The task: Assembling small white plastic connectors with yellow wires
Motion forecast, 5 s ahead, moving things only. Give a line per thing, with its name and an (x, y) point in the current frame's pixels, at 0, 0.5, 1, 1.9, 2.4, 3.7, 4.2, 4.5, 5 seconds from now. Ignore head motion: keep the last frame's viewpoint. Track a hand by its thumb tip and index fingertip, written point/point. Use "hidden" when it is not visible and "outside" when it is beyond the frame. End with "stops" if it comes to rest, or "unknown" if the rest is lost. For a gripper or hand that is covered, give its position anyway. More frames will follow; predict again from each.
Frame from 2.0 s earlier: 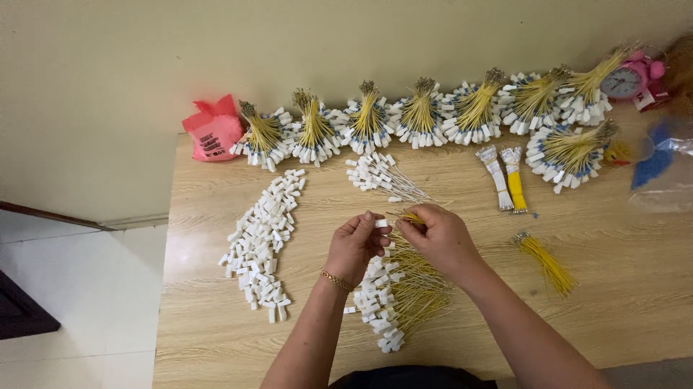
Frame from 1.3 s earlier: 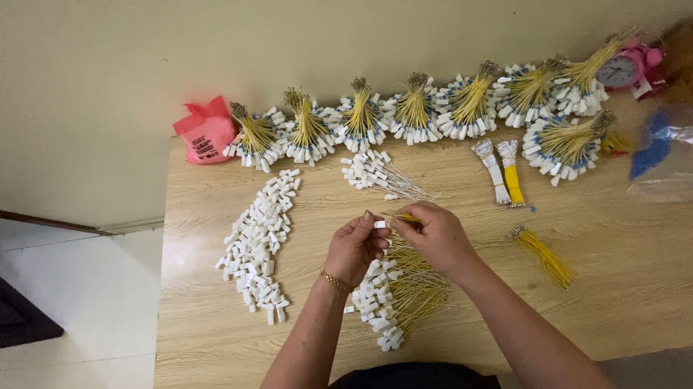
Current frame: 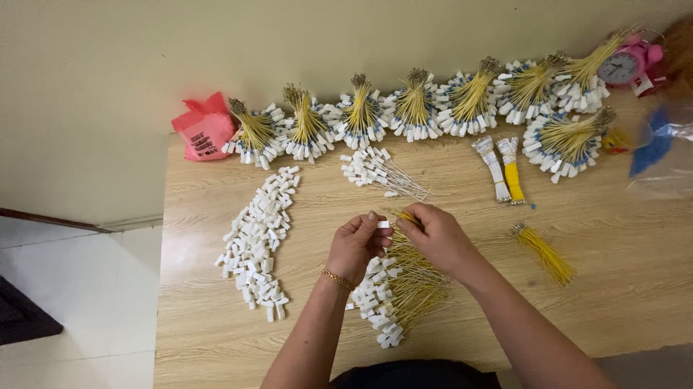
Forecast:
small bunch of yellow wires: (406, 216) (402, 224) (448, 187) (407, 223) (413, 223) (411, 222) stops
white connector with wire lead: (391, 193) (391, 193) (389, 193) (377, 225) (381, 227) (381, 226) (385, 228) stops
left hand: (373, 212)/(383, 220) (381, 220)/(387, 228) (383, 206)/(379, 201) (380, 232)/(375, 219) (375, 227)/(380, 218) (373, 223)/(379, 219) (376, 225)/(382, 221) stops
right hand: (398, 228)/(401, 223) (396, 231)/(401, 229) (443, 192)/(442, 185) (392, 227)/(396, 223) (399, 231)/(404, 226) (400, 231)/(398, 226) stops

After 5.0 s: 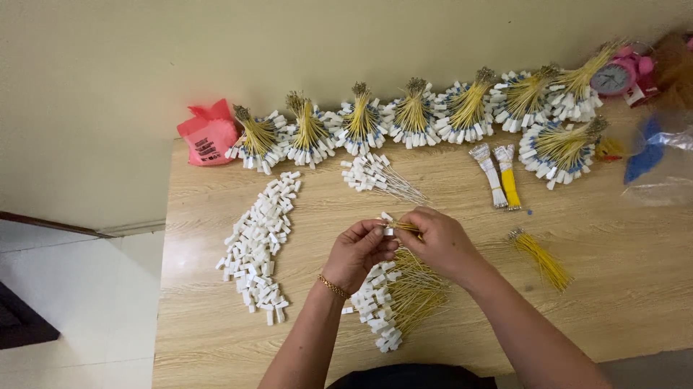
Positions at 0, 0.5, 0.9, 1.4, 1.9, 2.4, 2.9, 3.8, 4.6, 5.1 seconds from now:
small bunch of yellow wires: (407, 227) (404, 227) (407, 231) (430, 199) (424, 206) (427, 199) (398, 221) (398, 225) (403, 225) (407, 223)
white connector with wire lead: hidden hidden hidden hidden hidden (358, 186) (379, 219) (381, 221) (379, 226) (379, 227)
left hand: (381, 229)/(386, 226) (384, 233)/(387, 229) (361, 205)/(358, 197) (362, 188)/(363, 179) (362, 187)/(361, 184) (362, 193)/(359, 184) (379, 221)/(378, 214) (381, 224)/(381, 227) (371, 226)/(378, 219) (372, 225)/(380, 219)
right hand: (399, 232)/(399, 230) (400, 233)/(402, 235) (407, 236)/(410, 242) (427, 204)/(425, 198) (422, 214)/(419, 213) (418, 200)/(417, 201) (395, 226)/(393, 223) (392, 226)/(389, 222) (396, 227)/(393, 223) (400, 228)/(394, 224)

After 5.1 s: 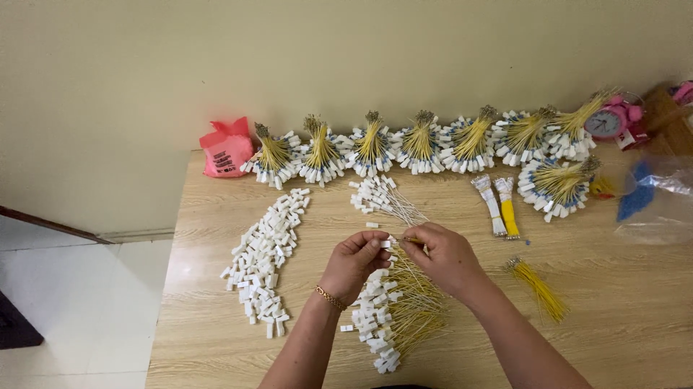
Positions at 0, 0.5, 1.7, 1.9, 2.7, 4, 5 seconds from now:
small bunch of yellow wires: (414, 241) (414, 241) (415, 226) (408, 229) (406, 233) (411, 236) (413, 225)
white connector with wire lead: (371, 225) (371, 225) (369, 221) (375, 223) (390, 236) (390, 239) hidden
left hand: (379, 242)/(386, 237) (382, 242)/(389, 237) (372, 226)/(371, 217) (373, 228)/(377, 221) (385, 234)/(388, 237) (380, 230)/(388, 234) (368, 221)/(369, 215)
right hand: (407, 245)/(401, 241) (405, 248)/(402, 245) (414, 231)/(408, 231) (407, 233)/(403, 234) (402, 237)/(398, 236) (403, 242)/(403, 242) (413, 231)/(408, 229)

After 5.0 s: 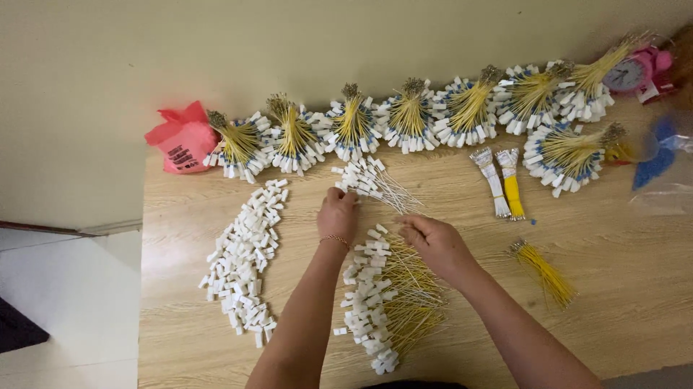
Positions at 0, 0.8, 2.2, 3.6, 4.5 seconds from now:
small bunch of yellow wires: (405, 221) (388, 241) (397, 248) stops
white connector with wire lead: (350, 192) (375, 240) stops
left hand: (356, 208)/(356, 201) (370, 237)/(371, 231) (357, 237)/(368, 232) stops
right hand: (405, 229)/(399, 225) (388, 241)/(383, 237) (385, 255)/(385, 249) (390, 248)/(392, 251) (393, 256)/(392, 251)

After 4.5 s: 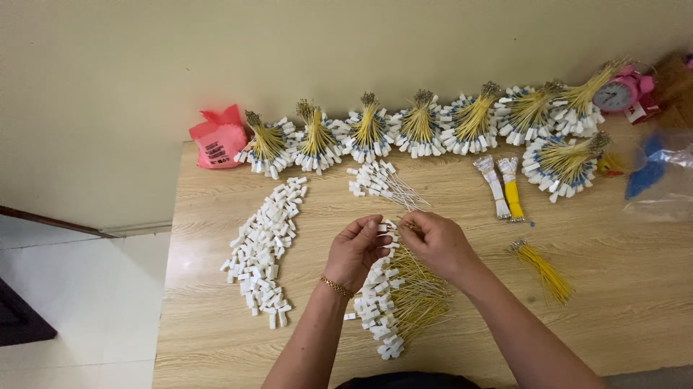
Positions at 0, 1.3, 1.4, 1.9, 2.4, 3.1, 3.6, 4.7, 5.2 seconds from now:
small bunch of yellow wires: (409, 226) (411, 232) (411, 233) (409, 231) (404, 234) (412, 235) (417, 206) (424, 212) (403, 214)
white connector with wire lead: hidden hidden hidden hidden hidden hidden hidden (384, 193) (375, 218)
left hand: (374, 223)/(380, 219) (376, 226)/(385, 222) (376, 227)/(384, 223) (378, 229)/(386, 224) (384, 234)/(389, 231) (362, 201)/(362, 194) (373, 204)/(372, 198) (385, 200)/(384, 194) (376, 221)/(374, 212)
right hand: (402, 235)/(401, 231) (401, 240)/(404, 236) (400, 241)/(403, 237) (403, 234)/(405, 233) (400, 244)/(402, 239) (409, 236)/(406, 238) (414, 211)/(413, 212) (425, 216)/(420, 214) (398, 216)/(399, 213)

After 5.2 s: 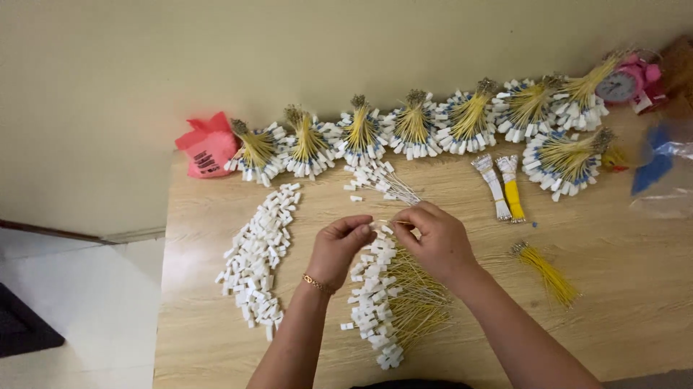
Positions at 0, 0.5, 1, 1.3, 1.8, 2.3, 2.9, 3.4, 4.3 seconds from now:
small bunch of yellow wires: (398, 223) (405, 238) (408, 240) (407, 240) (397, 238) (398, 234) (399, 231) stops
white connector with wire lead: (371, 225) (377, 237) (377, 238) (380, 240) (381, 240) (384, 238) hidden hidden hidden
white connector with wire lead: (356, 198) (356, 198) (356, 198) (356, 198) (356, 198) (356, 198) (358, 193) (347, 213) (376, 227)
left hand: (372, 228)/(370, 218) (369, 239)/(375, 227) (367, 240)/(374, 229) (372, 241)/(376, 230) (372, 240)/(377, 234) (377, 238)/(380, 234) (359, 205)/(359, 197) (348, 216)/(347, 212) (370, 227)/(374, 222)
right hand: (394, 225)/(394, 222) (400, 240)/(399, 239) (401, 243)/(401, 243) (398, 245)/(397, 242) (396, 243)/(396, 241) (396, 233)/(399, 237) (406, 239)/(402, 237) (396, 229)/(395, 227) (401, 228)/(398, 226)

